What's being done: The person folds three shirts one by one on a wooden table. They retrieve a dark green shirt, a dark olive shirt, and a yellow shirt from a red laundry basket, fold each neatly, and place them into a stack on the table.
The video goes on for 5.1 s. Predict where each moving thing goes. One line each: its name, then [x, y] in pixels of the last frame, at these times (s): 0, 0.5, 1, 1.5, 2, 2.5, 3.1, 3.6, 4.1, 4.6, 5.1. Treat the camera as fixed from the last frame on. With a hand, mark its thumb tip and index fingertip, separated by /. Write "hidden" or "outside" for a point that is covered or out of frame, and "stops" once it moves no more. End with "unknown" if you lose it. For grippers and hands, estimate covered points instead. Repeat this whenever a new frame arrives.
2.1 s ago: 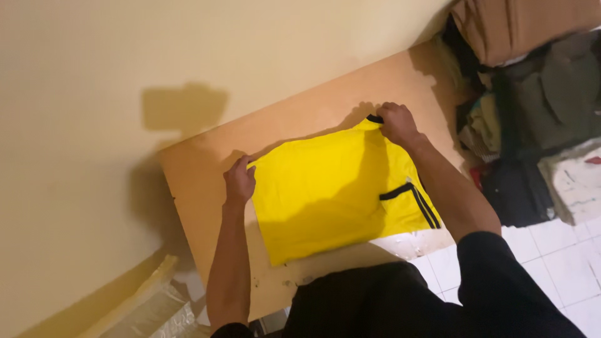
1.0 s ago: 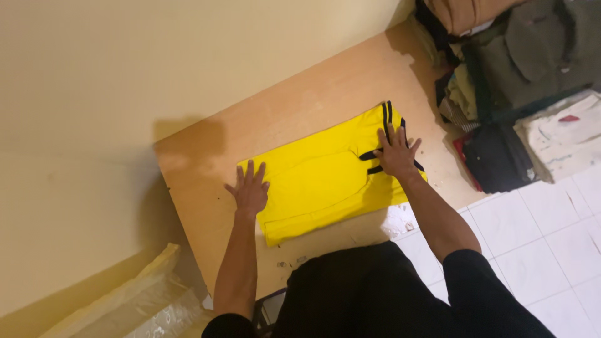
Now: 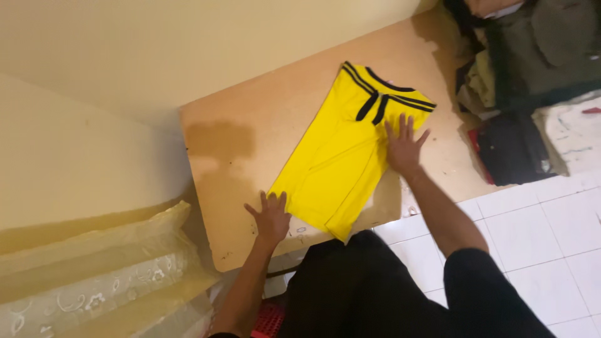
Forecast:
yellow shirt with black trim: [346, 150] [349, 161] [344, 174] [345, 171] [342, 169] [343, 170] [343, 157] [352, 141] stops
left hand: [287, 214]/[282, 194] [283, 231]/[282, 211] [274, 245]/[287, 229] [278, 237]/[286, 229] [272, 233]/[282, 221] [275, 227]/[282, 221] [286, 179]/[292, 172] [305, 133]/[309, 125] [315, 132]/[305, 110] [307, 136]/[298, 114] [307, 136]/[293, 116]
right hand: [390, 143]/[387, 119] [357, 244]/[357, 213] [365, 248]/[349, 238] [357, 239]/[353, 228] [356, 237]/[348, 225] [348, 241]/[346, 233] [352, 221]/[368, 200] [386, 169]/[384, 171] [388, 166]/[397, 170] [390, 169]/[405, 167] [391, 172]/[408, 167]

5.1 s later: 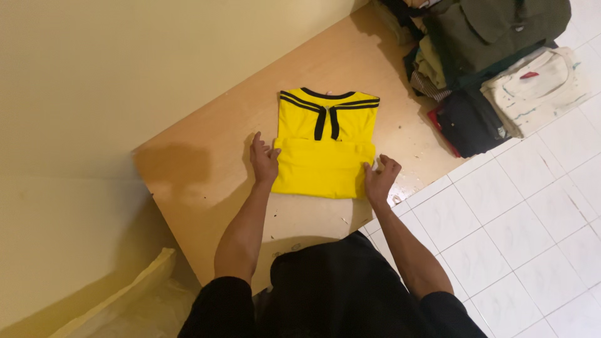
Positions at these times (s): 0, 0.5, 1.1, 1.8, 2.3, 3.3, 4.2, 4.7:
yellow shirt with black trim: [326, 145] [323, 149] [328, 177] [326, 158] [325, 150] [330, 163] [329, 176] [328, 173]
left hand: [278, 151]/[259, 134] [278, 203]/[281, 188] [273, 202]/[274, 196] [282, 131]/[280, 127] [287, 138]/[279, 121] [286, 165]/[278, 165] [291, 159]/[278, 144] [285, 145]/[282, 142]
right hand: [367, 166]/[381, 158] [352, 200]/[353, 190] [377, 209]/[377, 204] [371, 135]/[376, 134] [362, 136]/[368, 121] [369, 179]/[378, 182] [369, 165]/[385, 163] [373, 156]/[373, 162]

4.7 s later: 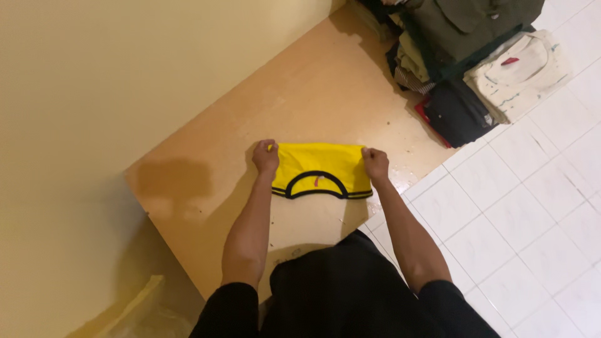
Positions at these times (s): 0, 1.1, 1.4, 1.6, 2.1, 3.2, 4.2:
yellow shirt with black trim: [321, 169] [325, 167] [322, 171] [318, 176] [310, 173] [290, 195] [306, 214]
left hand: [276, 144]/[273, 142] [283, 160]/[258, 149] [282, 173]/[272, 168] [275, 165]/[268, 157] [308, 187]/[288, 176] [261, 208]/[226, 209] [259, 226]/[244, 213]
right hand: [364, 148]/[366, 155] [356, 170]/[377, 165] [357, 174]/[365, 176] [347, 193]/[358, 196] [344, 186]/[351, 175] [326, 187]/[339, 183] [323, 208]/[330, 187]

